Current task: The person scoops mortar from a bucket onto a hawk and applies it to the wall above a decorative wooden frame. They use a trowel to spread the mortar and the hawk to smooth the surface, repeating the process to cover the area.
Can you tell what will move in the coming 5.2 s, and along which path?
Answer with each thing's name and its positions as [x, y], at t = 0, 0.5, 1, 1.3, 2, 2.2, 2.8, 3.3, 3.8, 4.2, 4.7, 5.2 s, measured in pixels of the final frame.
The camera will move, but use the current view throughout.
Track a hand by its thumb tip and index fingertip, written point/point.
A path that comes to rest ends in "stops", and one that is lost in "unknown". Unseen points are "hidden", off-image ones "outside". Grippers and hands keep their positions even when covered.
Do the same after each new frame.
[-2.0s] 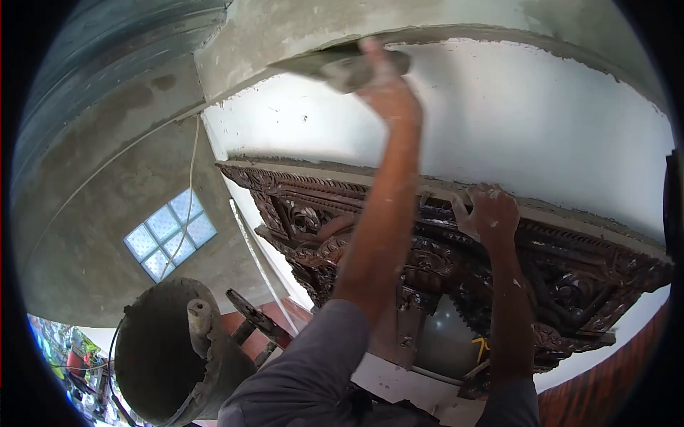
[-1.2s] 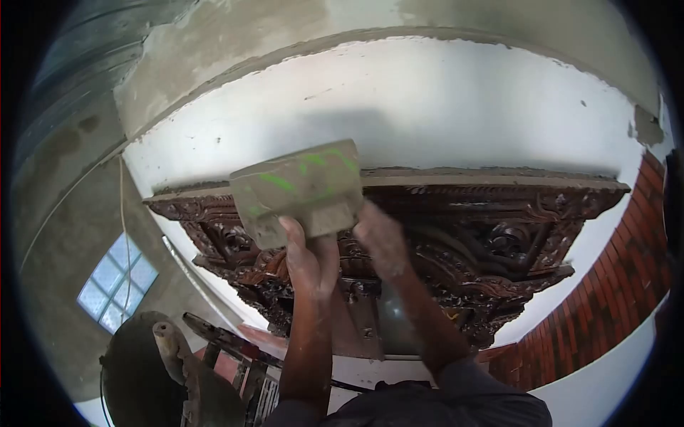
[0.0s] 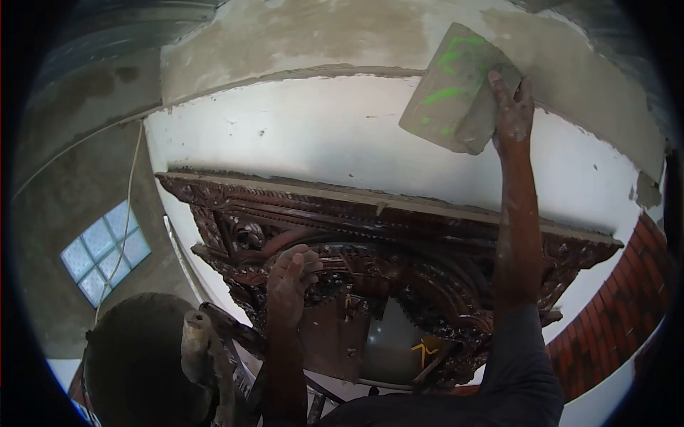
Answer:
green mortar-covered plastering hawk: [457, 90] [285, 84] [272, 162] [293, 173] [283, 88] [335, 94] [328, 85] [273, 89] [400, 120] [326, 185] [269, 108] [366, 122]
left hand: [296, 257]/[305, 248] [297, 264]/[303, 257] [285, 257]/[284, 241] [307, 186]/[283, 178] [289, 78]/[265, 88] [339, 95]/[302, 101] [348, 80]/[318, 91] [267, 82]/[250, 87] [419, 142]/[384, 123] [313, 211]/[306, 197] [269, 242]/[248, 232] [269, 242]/[249, 237]
right hand: [493, 73]/[504, 65] [299, 64]/[324, 45] [306, 145]/[318, 135] [337, 167]/[335, 164] [386, 182]/[399, 184] [384, 183]/[397, 187] [386, 187]/[399, 186] [386, 187]/[398, 188] [388, 176]/[397, 167] [356, 190]/[343, 179] [285, 99]/[280, 99] [411, 116]/[403, 102]

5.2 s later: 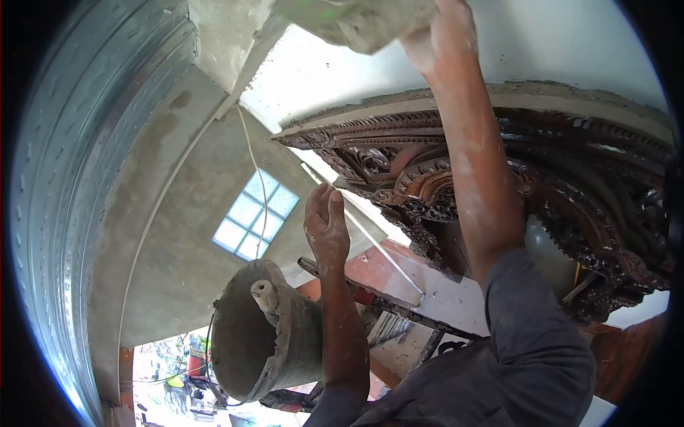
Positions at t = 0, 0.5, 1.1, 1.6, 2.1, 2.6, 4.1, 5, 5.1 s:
green mortar-covered plastering hawk: [355, 18] [327, 26] outside outside [307, 63] [329, 174] hidden [361, 242] [354, 234]
wooden-handled steel trowel: [267, 305] [267, 305] [267, 305] [267, 305] [267, 305] [267, 305] [263, 336] [282, 219] [310, 173]
left hand: [336, 192]/[325, 187] [342, 199]/[326, 193] [342, 204]/[326, 195] [346, 206]/[333, 202] [345, 207]/[331, 203] [323, 218]/[341, 193] [321, 257]/[326, 240] [299, 237]/[315, 214] [302, 236]/[319, 213]
right hand: outside [306, 43]/[319, 29] [286, 30]/outside outside [286, 98]/[297, 74] [353, 190]/[369, 152] [241, 316]/[246, 311] [320, 247]/[310, 211] [376, 212]/[353, 168]

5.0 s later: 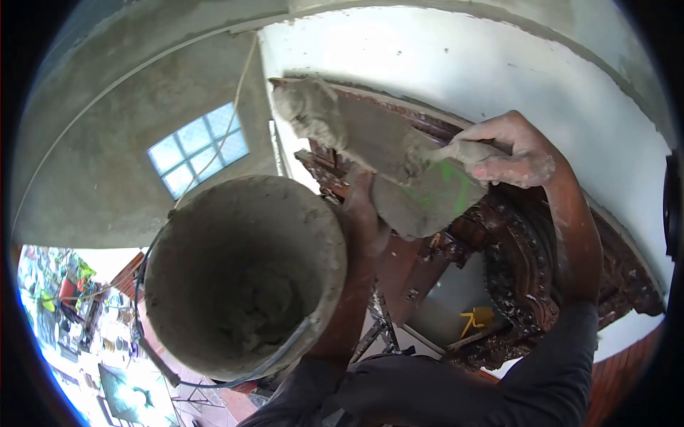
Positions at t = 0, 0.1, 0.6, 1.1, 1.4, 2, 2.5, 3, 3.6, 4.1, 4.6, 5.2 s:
green mortar-covered plastering hawk: [427, 199] [423, 190] [423, 186] [409, 219] [411, 169] [455, 71] [440, 18] [427, 40] [410, 17] [500, 56] [482, 52] [436, 25]
wooden-handled steel trowel: [379, 141] [428, 121] [480, 181] [273, 155] [293, 274] [309, 221] stops
left hand: [362, 170]/[382, 157] [367, 170]/[387, 158] [375, 171]/[391, 161] [371, 177]/[383, 165] [358, 181]/[369, 170] [424, 63]/[436, 55] [411, 8]/[415, 2] [403, 36]/[400, 27] [423, 22]/[385, 15] [502, 65]/[474, 49] [463, 86]/[440, 77] [397, 167]/[382, 150]
right hand: [480, 175]/[458, 147] [510, 172]/[497, 140] [509, 225]/[516, 206] [383, 172]/[363, 142] [282, 218]/[292, 206] [502, 132]/[509, 134] [497, 141]/[506, 141] [495, 142]/[508, 139] [494, 142]/[508, 141] [515, 120]/[514, 115] [484, 56]/[483, 54] [405, 34]/[425, 31]

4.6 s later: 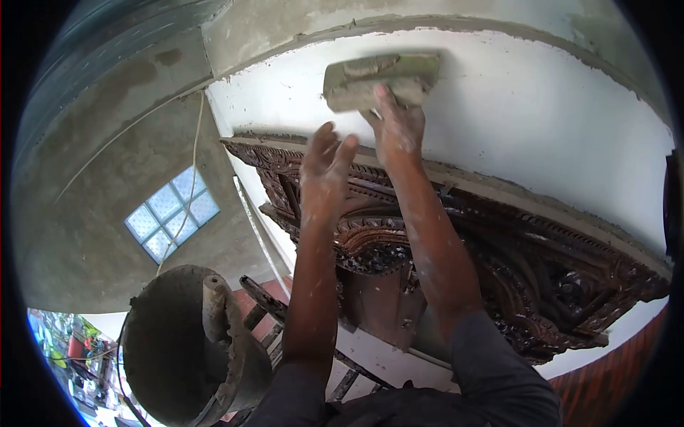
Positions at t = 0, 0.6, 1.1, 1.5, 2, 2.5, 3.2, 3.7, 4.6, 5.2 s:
green mortar-covered plastering hawk: [381, 81] [309, 71] [306, 54] [427, 45] [599, 92] [572, 83] [443, 44] [637, 123] [406, 33] [350, 49]
left hand: [353, 138]/[333, 130] [303, 243]/[287, 227] [313, 246]/[299, 230] [315, 248]/[302, 234] [319, 253]/[306, 238] [326, 261]/[315, 243] [325, 259]/[314, 243] [327, 257]/[315, 241] [317, 246]/[304, 231] [315, 246]/[302, 233]
right hand: [380, 87]/[386, 81] [272, 100]/[300, 83] [327, 53]/[326, 42] [482, 57]/[456, 36] [638, 131]/[622, 99] [529, 75]/[558, 79] [453, 55]/[450, 42] unknown

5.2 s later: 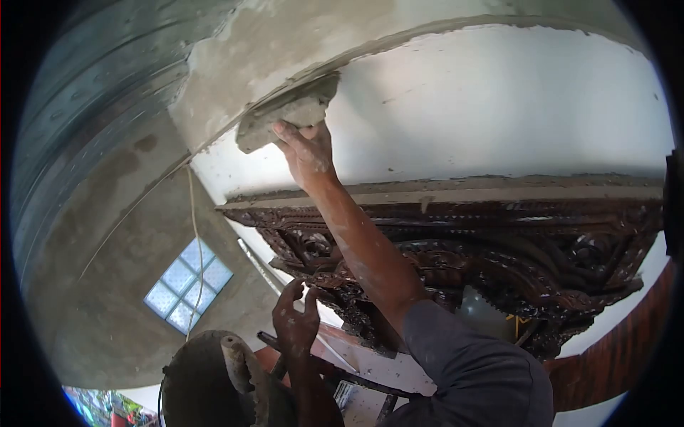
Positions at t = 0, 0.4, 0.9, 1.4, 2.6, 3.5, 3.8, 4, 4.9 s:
green mortar-covered plastering hawk: [287, 110] [467, 50] [319, 134] [260, 124] [653, 121] [286, 275] [298, 246] [289, 277] [272, 302]
wooden-handled steel trowel: [237, 367] [237, 367] [237, 367] [237, 367] [237, 367] [237, 367] [237, 367] [244, 410] [351, 246]
left hand: [314, 291]/[300, 282] [313, 291]/[300, 283] [289, 276]/[274, 267] [284, 276]/[269, 269] [290, 280]/[280, 272] [270, 323]/[278, 304] [289, 323]/[271, 312] [297, 316]/[287, 300] [275, 334]/[261, 309]
right hand: [279, 123]/[293, 98] [519, 53]/[501, 35] [339, 147]/[331, 121] [280, 120]/[274, 103] unknown

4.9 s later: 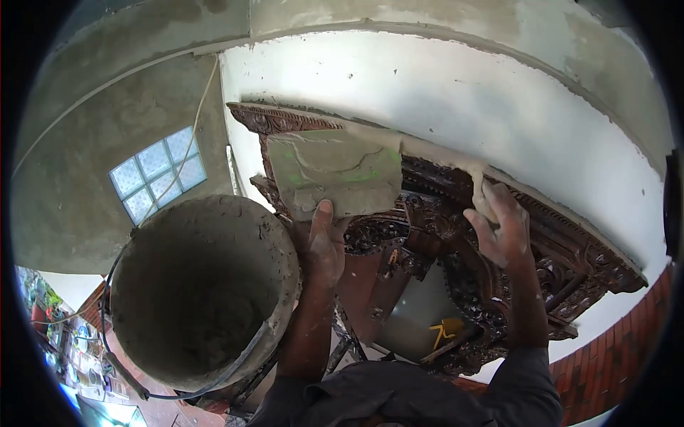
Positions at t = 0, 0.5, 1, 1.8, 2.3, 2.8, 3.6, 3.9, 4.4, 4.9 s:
green mortar-covered plastering hawk: [335, 173] [362, 174] [379, 184] [366, 233] [347, 184] [415, 196] [308, 295] [421, 267] [626, 187] [629, 160]
wooden-handled steel trowel: [427, 152] [434, 144] [431, 170] [159, 275] [227, 271] stops
left hand: [329, 204]/[308, 181] [346, 220]/[317, 178] [352, 217]/[333, 180] [328, 216]/[316, 196] [312, 213]/[315, 193] [387, 231]/[386, 208] [353, 235]/[355, 214] [371, 253]/[367, 235] [389, 246]/[384, 233] [390, 246]/[385, 236]
right hand: [469, 212]/[480, 186] [480, 183]/[491, 163] [487, 173]/[482, 152] [217, 237]/[218, 229] [425, 178]/[437, 149] [419, 243]/[420, 215] [346, 341]/[327, 294] [433, 299]/[428, 266] [645, 202]/[648, 193] [645, 171]/[643, 163]

